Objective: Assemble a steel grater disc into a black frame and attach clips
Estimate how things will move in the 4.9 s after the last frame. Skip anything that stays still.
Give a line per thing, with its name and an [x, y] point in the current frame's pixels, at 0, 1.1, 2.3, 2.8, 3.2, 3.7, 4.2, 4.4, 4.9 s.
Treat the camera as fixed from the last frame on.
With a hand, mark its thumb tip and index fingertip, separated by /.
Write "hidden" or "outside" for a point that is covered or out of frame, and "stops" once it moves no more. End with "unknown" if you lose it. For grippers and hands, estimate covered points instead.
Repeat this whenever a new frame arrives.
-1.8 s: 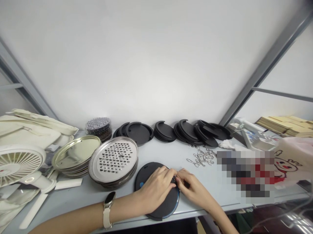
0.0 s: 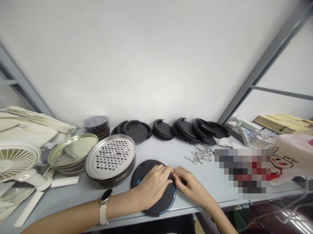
left hand: [169, 180]/[173, 179] [170, 181]/[174, 178] [170, 182]/[174, 180] [171, 181]/[174, 180] [170, 181]/[174, 179] [169, 181]/[173, 179] [170, 181]/[174, 180] [169, 181]/[174, 170] [169, 181]/[173, 173]

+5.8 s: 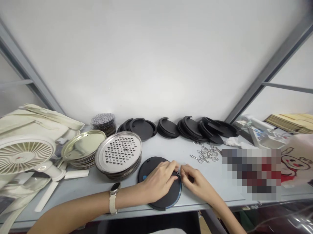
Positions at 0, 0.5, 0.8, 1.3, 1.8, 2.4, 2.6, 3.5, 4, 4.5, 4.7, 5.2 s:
left hand: [175, 178]/[179, 174] [176, 179]/[178, 168] [175, 179]/[180, 167] [176, 179]/[182, 169] [175, 179]/[183, 171] [175, 179]/[183, 173] [176, 178]/[182, 173] [175, 179]/[178, 169] stops

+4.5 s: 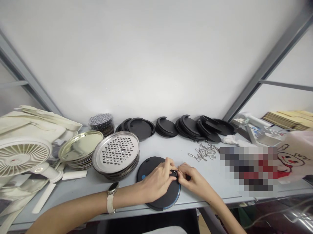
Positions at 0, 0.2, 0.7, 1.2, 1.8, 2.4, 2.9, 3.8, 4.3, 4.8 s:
right hand: [179, 175]/[187, 179] [179, 174]/[188, 181] [177, 171]/[184, 181] [176, 170]/[183, 180] [177, 170]/[182, 177] [176, 169]/[180, 178] [177, 171]/[182, 180] [178, 172]/[184, 179] [180, 174]/[186, 179] [176, 170]/[179, 178]

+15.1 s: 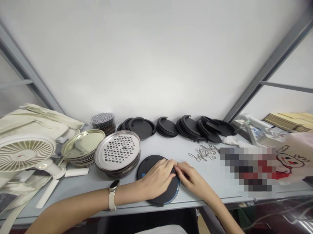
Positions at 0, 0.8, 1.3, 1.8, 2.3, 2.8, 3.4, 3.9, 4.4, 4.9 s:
right hand: [176, 168]/[179, 178] [178, 171]/[180, 178] [176, 168]/[179, 177] [177, 169]/[180, 178] [177, 170]/[179, 178] [177, 170]/[180, 178] [178, 171]/[181, 179] [177, 169]/[179, 178] [177, 170]/[183, 179] [176, 170]/[186, 179]

